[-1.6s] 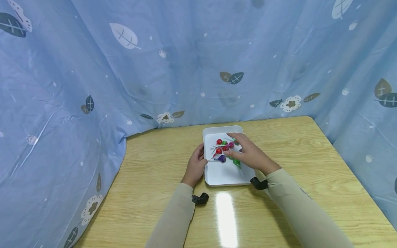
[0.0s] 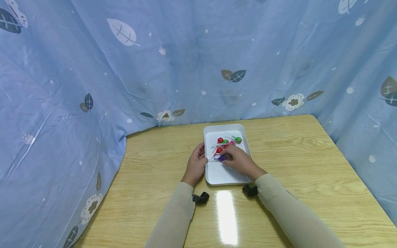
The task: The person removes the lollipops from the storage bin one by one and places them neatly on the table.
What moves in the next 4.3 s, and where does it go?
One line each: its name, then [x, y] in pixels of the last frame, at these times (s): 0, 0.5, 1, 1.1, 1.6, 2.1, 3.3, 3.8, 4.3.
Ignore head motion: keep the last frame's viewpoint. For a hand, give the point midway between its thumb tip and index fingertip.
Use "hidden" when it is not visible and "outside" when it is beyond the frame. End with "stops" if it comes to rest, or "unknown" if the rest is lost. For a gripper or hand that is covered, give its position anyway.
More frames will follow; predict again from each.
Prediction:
purple lollipop: [221, 158] [221, 161] [221, 159] [221, 157] [223, 154] [226, 152] [239, 146] [244, 144] [249, 144]
right hand: [223, 160] [223, 163] [221, 159] [222, 158] [224, 155] [228, 153] [241, 146] [246, 144] [251, 143]

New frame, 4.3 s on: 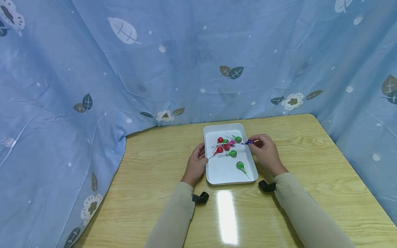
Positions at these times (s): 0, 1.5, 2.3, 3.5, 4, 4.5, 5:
purple lollipop: [249, 143] [259, 140] [267, 138] [261, 131] stops
right hand: [251, 142] [263, 139] [270, 137] [265, 129] stops

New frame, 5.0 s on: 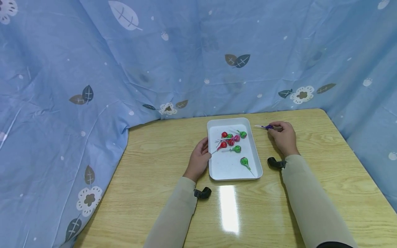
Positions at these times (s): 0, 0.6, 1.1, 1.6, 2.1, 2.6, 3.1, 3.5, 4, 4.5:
right hand: [272, 127] [276, 129] [279, 131] [276, 132] [271, 132] [260, 132] [255, 135] [258, 133] [238, 153] [235, 158]

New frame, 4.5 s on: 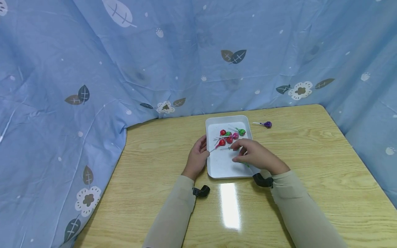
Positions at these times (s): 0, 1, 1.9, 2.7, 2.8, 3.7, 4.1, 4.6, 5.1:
green lollipop: hidden hidden [235, 160] [237, 148] [239, 145] [269, 131] stops
right hand: [233, 156] [240, 155] [236, 162] [243, 153] [246, 150] [271, 130] stops

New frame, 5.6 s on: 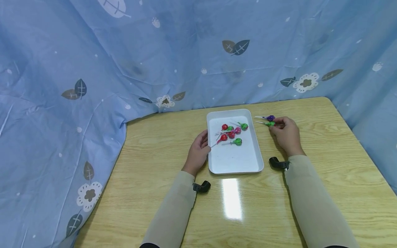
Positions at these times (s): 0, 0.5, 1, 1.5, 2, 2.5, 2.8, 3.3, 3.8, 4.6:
right hand: [274, 124] [275, 123] [277, 121] [281, 116] [271, 117] [259, 119] [257, 120] [248, 124] [240, 131] [237, 142]

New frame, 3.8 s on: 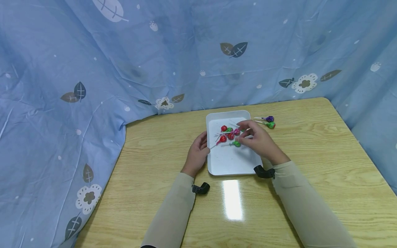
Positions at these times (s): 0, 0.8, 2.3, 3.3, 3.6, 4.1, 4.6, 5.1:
green lollipop: [236, 143] [236, 142] [238, 141] [242, 133] [245, 131] [247, 129] [254, 127] [259, 125]
right hand: [239, 132] [236, 143] [238, 145] [242, 134] [246, 132] [250, 130] [256, 126] [262, 125]

